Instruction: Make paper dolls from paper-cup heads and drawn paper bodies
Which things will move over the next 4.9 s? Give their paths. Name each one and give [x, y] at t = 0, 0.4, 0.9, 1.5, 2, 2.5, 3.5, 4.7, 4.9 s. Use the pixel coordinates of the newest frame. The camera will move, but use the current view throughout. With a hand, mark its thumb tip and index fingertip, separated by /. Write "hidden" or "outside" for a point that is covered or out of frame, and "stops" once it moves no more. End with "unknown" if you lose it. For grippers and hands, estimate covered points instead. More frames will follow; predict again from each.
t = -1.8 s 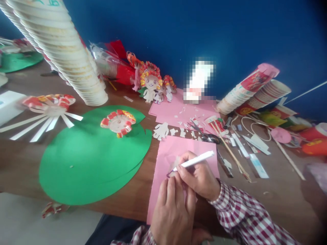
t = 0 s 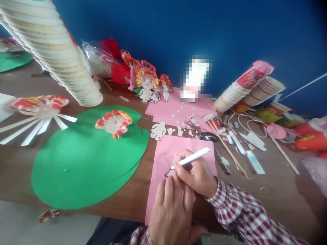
white acrylic marker pen: [191, 159] [191, 157] [192, 157] [197, 154] [197, 153] [194, 156] [192, 156] stops
left hand: [205, 222]/[187, 182] [208, 226]/[187, 182] [210, 229]/[186, 182] [207, 225]/[186, 181] [208, 227]/[186, 181] [206, 227]/[187, 181] [207, 231]/[187, 181] [207, 231]/[187, 180] unknown
right hand: [176, 164]/[178, 165] [176, 162]/[178, 165] [177, 161]/[179, 164] [180, 157]/[183, 161] [181, 156]/[183, 159] [179, 160]/[181, 163] [177, 161]/[179, 162] [176, 163]/[178, 165] [175, 164]/[177, 165]

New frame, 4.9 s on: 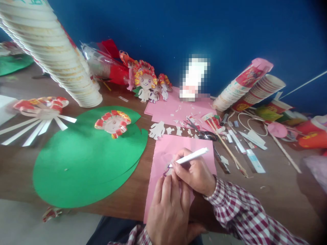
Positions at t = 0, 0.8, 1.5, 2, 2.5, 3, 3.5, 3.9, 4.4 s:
white acrylic marker pen: [189, 157] [190, 156] [189, 158] [188, 159] [188, 160] [187, 160] [189, 159] [200, 159] [203, 167]
right hand: [174, 163]/[176, 164] [175, 161]/[177, 162] [174, 163]/[175, 165] [173, 165]/[173, 167] [173, 166]/[173, 169] [172, 168]/[172, 169] [173, 166]/[173, 166] [182, 157]/[176, 154] [190, 158]/[184, 156]

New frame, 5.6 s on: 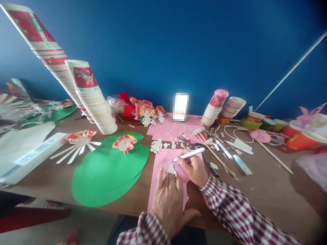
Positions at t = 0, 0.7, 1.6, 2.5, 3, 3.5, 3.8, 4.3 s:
white acrylic marker pen: [190, 154] [182, 152] [178, 155] [178, 155] [179, 154] stops
left hand: [200, 214]/[181, 177] [198, 200]/[178, 175] [198, 207]/[177, 177] [196, 203]/[177, 177] [196, 203]/[177, 178] [197, 204]/[177, 178] [198, 204]/[177, 178] [201, 210]/[177, 178]
right hand: [179, 157]/[178, 160] [171, 156]/[172, 160] [169, 161]/[170, 164] [169, 161]/[170, 164] [171, 159]/[172, 163] stops

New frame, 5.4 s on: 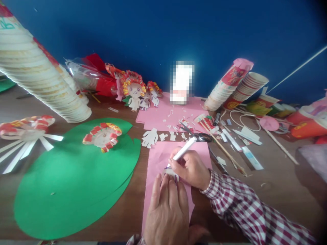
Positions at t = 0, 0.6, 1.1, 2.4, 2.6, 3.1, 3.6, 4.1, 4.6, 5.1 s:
left hand: [207, 216]/[180, 182] [208, 219]/[180, 182] [206, 216]/[179, 182] [210, 231]/[179, 181] [209, 230]/[179, 180] [206, 233]/[180, 181] [206, 233]/[179, 182] [208, 233]/[179, 182] [202, 228]/[179, 184] [201, 223]/[179, 186]

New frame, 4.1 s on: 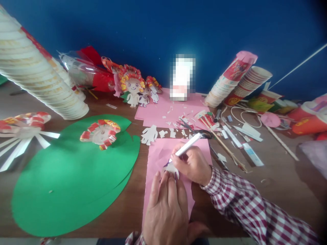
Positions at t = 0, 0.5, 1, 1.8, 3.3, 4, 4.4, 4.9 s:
white acrylic marker pen: [185, 148] [182, 152] [182, 153] [182, 153] [182, 154] [220, 193] [209, 234] [192, 226]
left hand: [208, 229]/[179, 179] [202, 224]/[179, 181] [201, 219]/[179, 183] [202, 221]/[178, 183] [209, 233]/[181, 182] [179, 195]/[182, 182] [174, 179]/[182, 171] [175, 174]/[177, 167]
right hand: [173, 156]/[174, 160] [168, 162]/[169, 162] [169, 161]/[169, 163] [168, 162]/[169, 163] [168, 163]/[167, 164] [203, 180]/[192, 172] [203, 214]/[189, 214] [187, 210]/[177, 208]

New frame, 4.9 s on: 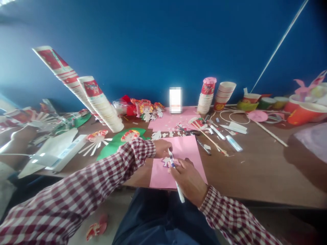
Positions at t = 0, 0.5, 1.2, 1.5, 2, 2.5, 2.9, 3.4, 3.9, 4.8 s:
white acrylic marker pen: [177, 180] [177, 178] [177, 180] [176, 177] [176, 175] [174, 157] stops
right hand: [174, 171]/[168, 170] [174, 171]/[169, 171] [175, 173]/[170, 172] [174, 173]/[170, 174] [172, 169]/[168, 170] [162, 155]/[161, 153] [165, 155]/[166, 157] stops

